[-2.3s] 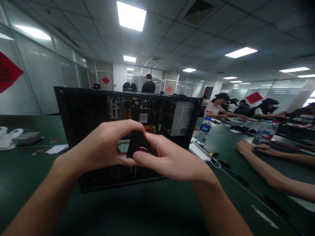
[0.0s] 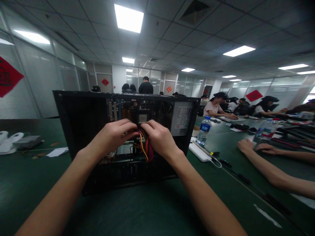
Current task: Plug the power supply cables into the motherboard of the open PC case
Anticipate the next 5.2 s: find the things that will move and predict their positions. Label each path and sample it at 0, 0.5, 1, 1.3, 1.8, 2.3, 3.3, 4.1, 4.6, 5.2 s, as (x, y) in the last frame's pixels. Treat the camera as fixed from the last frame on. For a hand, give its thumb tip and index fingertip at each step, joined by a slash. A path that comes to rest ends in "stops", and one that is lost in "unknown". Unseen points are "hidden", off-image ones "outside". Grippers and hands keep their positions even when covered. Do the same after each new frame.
multicolored power cable bundle with black connector: (144, 140) (140, 147) (140, 147) (139, 148) stops
left hand: (136, 135)/(137, 130) (134, 138)/(137, 137) (137, 142)/(140, 141) (137, 142)/(140, 141) (136, 140)/(137, 139) (137, 141)/(137, 140) (137, 142)/(133, 144) (137, 142)/(134, 145) stops
right hand: (144, 131)/(140, 129) (151, 140)/(148, 140) (148, 142)/(146, 141) (149, 143)/(146, 141) (148, 143)/(145, 141) (146, 143)/(144, 141) (145, 141)/(143, 139) stops

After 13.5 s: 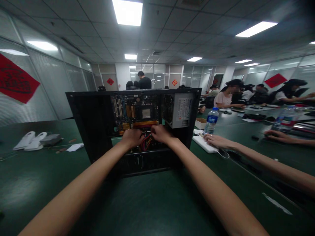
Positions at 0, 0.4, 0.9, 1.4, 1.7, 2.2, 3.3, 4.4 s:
multicolored power cable bundle with black connector: (146, 141) (146, 140) (143, 145) (143, 145) (144, 145) (145, 146) (146, 148) (140, 141)
left hand: (144, 135)/(139, 138) (142, 134)/(139, 136) (143, 141)/(146, 137) (142, 142)/(144, 141) (142, 142)/(144, 141) (142, 142)/(143, 141) (143, 144)/(144, 143) (140, 137)/(141, 135)
right hand: (153, 133)/(151, 133) (152, 132)/(151, 133) (141, 140)/(132, 134) (143, 139)/(137, 135) (144, 139)/(140, 138) (144, 139)/(140, 138) (144, 141)/(142, 140) (141, 145)/(146, 151)

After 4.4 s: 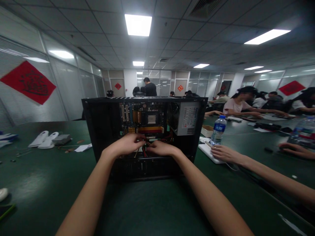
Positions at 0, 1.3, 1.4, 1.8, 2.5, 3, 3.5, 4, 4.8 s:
multicolored power cable bundle with black connector: (145, 146) (150, 137) (150, 137) (156, 144) (157, 147) (157, 141) (155, 140) (154, 139) (154, 138)
left hand: (146, 142)/(147, 140) (155, 141)/(152, 140) (155, 141)/(153, 140) (155, 141)/(158, 141) (146, 157)/(157, 129) (145, 150)/(152, 119) (147, 144)/(155, 116) (151, 144)/(158, 117) (150, 144)/(159, 127)
right hand: (146, 150)/(151, 156) (151, 140)/(159, 152) (152, 140)/(161, 152) (152, 155)/(164, 161) (150, 137)/(153, 146) (152, 130)/(157, 140) (150, 133)/(157, 142) (152, 131)/(154, 140) (148, 144)/(151, 146)

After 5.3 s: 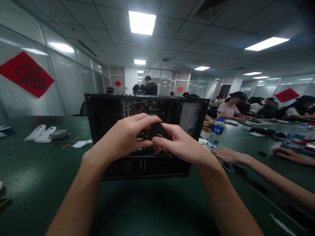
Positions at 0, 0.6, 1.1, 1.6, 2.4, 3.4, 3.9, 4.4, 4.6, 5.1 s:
multicolored power cable bundle with black connector: (157, 134) (157, 136) (154, 138) (151, 141) (149, 144) (148, 144) (148, 143) (151, 145) stops
left hand: (153, 142)/(161, 123) (153, 140)/(156, 122) (147, 136)/(150, 121) (145, 133)/(147, 131) (144, 138)/(148, 138) (147, 137)/(146, 138) (145, 138)/(145, 138) (151, 144)/(147, 147) stops
right hand: (151, 142)/(152, 142) (159, 126)/(151, 119) (156, 131)/(148, 128) (158, 134)/(156, 133) (156, 141)/(155, 138) (156, 139)/(153, 139) (157, 137)/(154, 137) (156, 139)/(154, 137) stops

